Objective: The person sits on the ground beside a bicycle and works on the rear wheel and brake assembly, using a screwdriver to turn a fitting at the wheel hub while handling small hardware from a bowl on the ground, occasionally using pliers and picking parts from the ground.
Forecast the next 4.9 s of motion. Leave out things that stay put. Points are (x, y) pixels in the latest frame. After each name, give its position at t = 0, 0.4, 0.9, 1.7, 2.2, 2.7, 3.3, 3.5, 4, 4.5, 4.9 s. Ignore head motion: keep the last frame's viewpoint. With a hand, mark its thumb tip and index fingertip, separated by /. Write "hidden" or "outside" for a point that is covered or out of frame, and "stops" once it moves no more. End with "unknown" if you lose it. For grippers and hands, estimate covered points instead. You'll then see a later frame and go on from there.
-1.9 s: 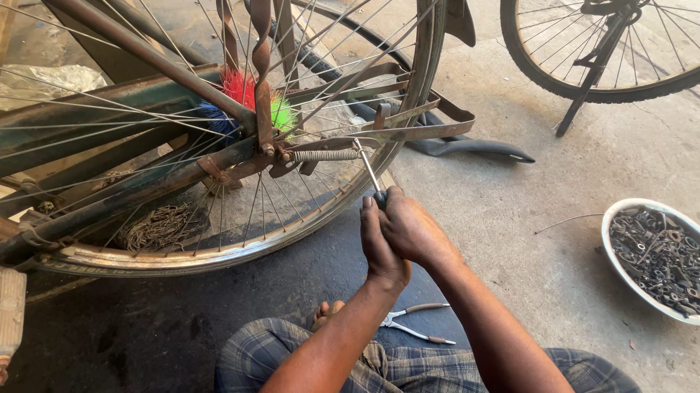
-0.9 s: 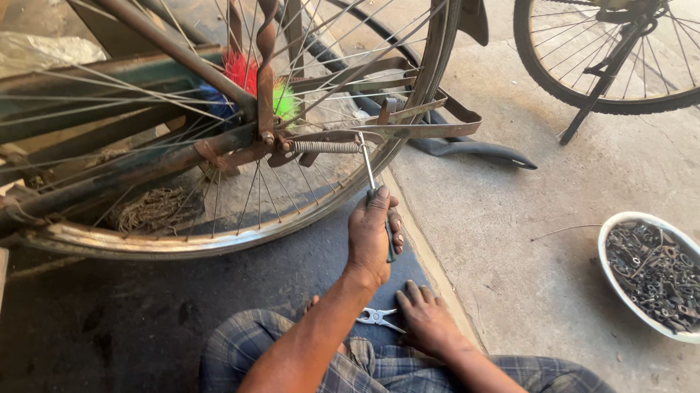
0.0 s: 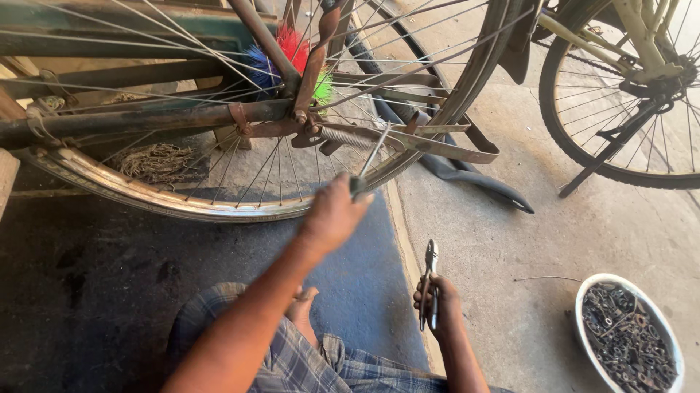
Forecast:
green-handled screwdriver: (360, 180) (338, 186) (341, 182) (377, 185) (383, 180) (387, 180) (379, 187) (377, 197) (342, 275) stops
metal pliers with brown grips: (429, 284) (422, 283) (423, 282) (429, 280) (433, 276) (385, 289) (382, 259) (426, 251) (370, 315) (362, 321) (362, 321)
metal coil spring: (348, 138) (336, 149) (333, 151) (344, 146) (344, 145) (354, 144) (235, 234) hidden hidden hidden hidden
left hand: (371, 195)/(359, 193) (340, 206)/(329, 191) (344, 198)/(332, 190) (386, 190)/(375, 204) (393, 187)/(385, 199) (410, 192)/(400, 200) (404, 198)/(394, 198) (396, 207)/(385, 210) (356, 251)/(350, 239) (238, 295)/(239, 259) (267, 329)/(271, 288)
right hand: (435, 277)/(423, 281) (425, 275)/(417, 282) (427, 273)/(420, 279) (434, 273)/(425, 278) (437, 271)/(422, 269) (430, 234)/(428, 214) (434, 264)/(424, 233) (413, 280)/(419, 269) (369, 332)/(385, 320) (363, 317)/(374, 308) (366, 319)/(375, 310)

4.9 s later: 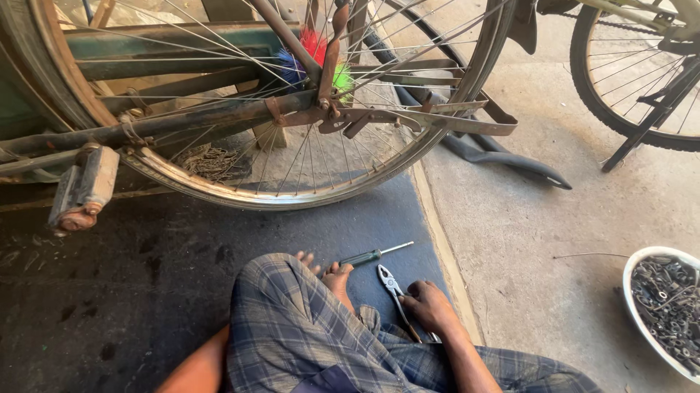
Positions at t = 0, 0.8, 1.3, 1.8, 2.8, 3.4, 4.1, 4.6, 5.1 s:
metal coil spring: hidden (221, 233) (367, 126) (371, 137) (373, 124) (373, 119) (378, 119) stops
left hand: (312, 307)/(313, 270) (215, 233)/(216, 228) (343, 124)/(344, 124) (347, 150)/(343, 157) (357, 131)/(332, 124) (360, 122)/(338, 122) (364, 130)/(356, 127) (379, 124)/(382, 135) (377, 115)/(378, 123)

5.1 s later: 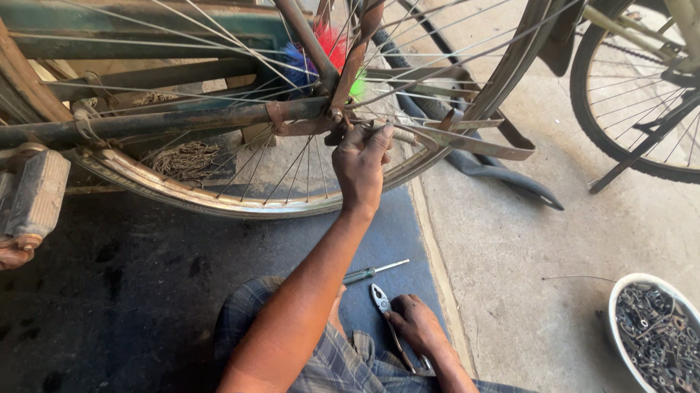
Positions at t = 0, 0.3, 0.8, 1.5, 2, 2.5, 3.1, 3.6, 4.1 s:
green-handled screwdriver: (371, 272) (371, 272) (371, 272) (437, 231) (431, 161) (423, 165) (427, 135) (424, 133) (376, 107)
left hand: (388, 126)/(387, 135) (389, 127)/(385, 138) (381, 142)/(380, 163) (392, 123)/(387, 136) (391, 124)/(386, 139) (390, 130)/(387, 127) (393, 130)/(389, 134) (400, 128)/(394, 142) (384, 131)/(383, 141)
right hand: (387, 313)/(394, 307) (389, 315)/(395, 309) (385, 314)/(389, 294) (451, 219)/(459, 217) (462, 187)/(500, 178) (456, 185)/(468, 171) (458, 140)/(464, 126) (475, 137)/(477, 130) (429, 96)/(433, 77)

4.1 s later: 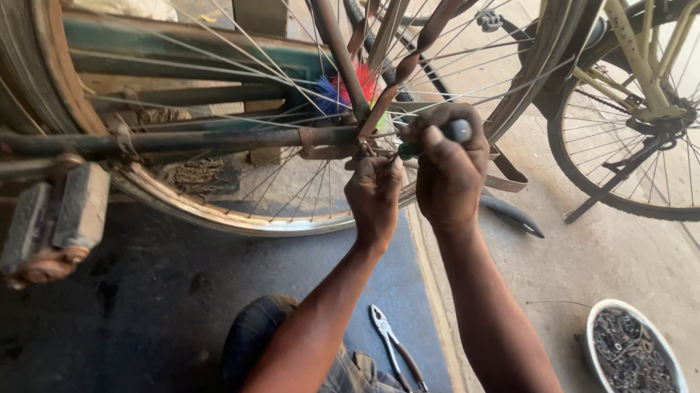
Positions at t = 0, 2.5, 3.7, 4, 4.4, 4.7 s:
green-handled screwdriver: (413, 147) hidden (523, 327) (524, 329) (514, 327) (515, 325)
metal coil spring: hidden hidden (523, 309) (522, 315) (519, 287) (536, 279)
left hand: (398, 163)/(396, 171) (359, 150)/(354, 129) (304, 334)/(299, 336) (297, 334)/(293, 341) (312, 330)/(315, 331) (344, 304)/(324, 296)
right hand: (453, 138)/(456, 122) (387, 172)/(379, 174) (504, 321)/(520, 317) (513, 320)/(527, 315) (521, 291)/(517, 277) (537, 291)/(533, 272)

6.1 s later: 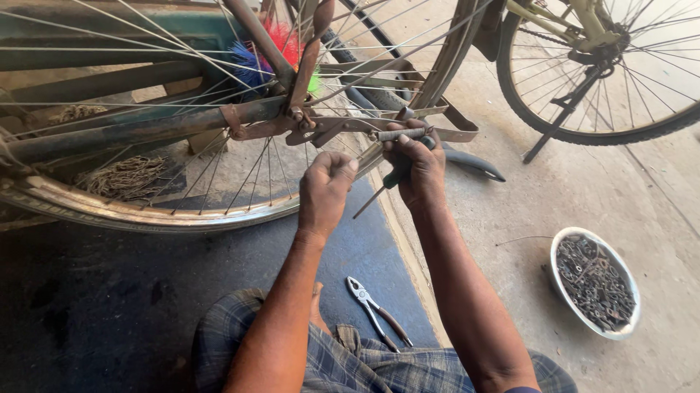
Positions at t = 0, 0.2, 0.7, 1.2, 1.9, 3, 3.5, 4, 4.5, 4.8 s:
green-handled screwdriver: (390, 181) (400, 169) (371, 130) (449, 134) (390, 130) (383, 143) (383, 141) (391, 146) (391, 104) (384, 92)
metal coil spring: (400, 134) (399, 127) (359, 123) (365, 126) (368, 129) (365, 124) (364, 124) (365, 121) stops
left hand: (355, 162)/(351, 167) (355, 158)/(350, 159) (350, 136)/(351, 114) (347, 123)/(347, 120) (348, 129)/(342, 114) (346, 125)/(344, 116) (344, 127)/(342, 113) (346, 129)/(341, 107) (346, 126)/(333, 101) (339, 128)/(324, 99)
right hand: (403, 139)/(409, 121) (396, 130)/(405, 112) (356, 131)/(353, 117) (540, 93)/(520, 98) (507, 123)/(453, 133) (471, 146)/(449, 166) (466, 140)/(443, 161) (468, 146)/(447, 165) (481, 73)/(445, 92) (483, 42)/(440, 68)

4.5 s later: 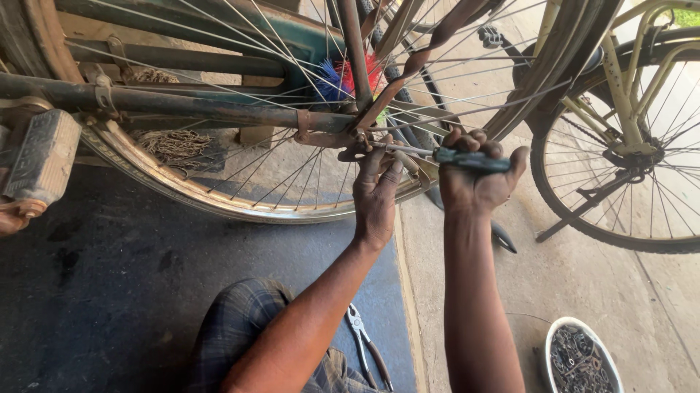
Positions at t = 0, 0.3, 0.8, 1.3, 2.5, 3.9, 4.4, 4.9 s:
green-handled screwdriver: (442, 155) (439, 143) (445, 164) (445, 147) (433, 132) hidden hidden (474, 337)
metal coil spring: (406, 162) (406, 161) (411, 161) (409, 158) hidden outside outside (489, 288)
left hand: (398, 163)/(391, 137) (392, 163)/(384, 134) (401, 168)/(390, 130) (404, 168)/(389, 129) (326, 124)/(324, 107) unknown
right hand: (531, 152)/(496, 160) (541, 126)/(497, 138) (538, 163)/(504, 176) (538, 142)/(494, 145) (519, 87)/(503, 99) (502, 375)/(509, 378) outside (493, 301)/(484, 285)

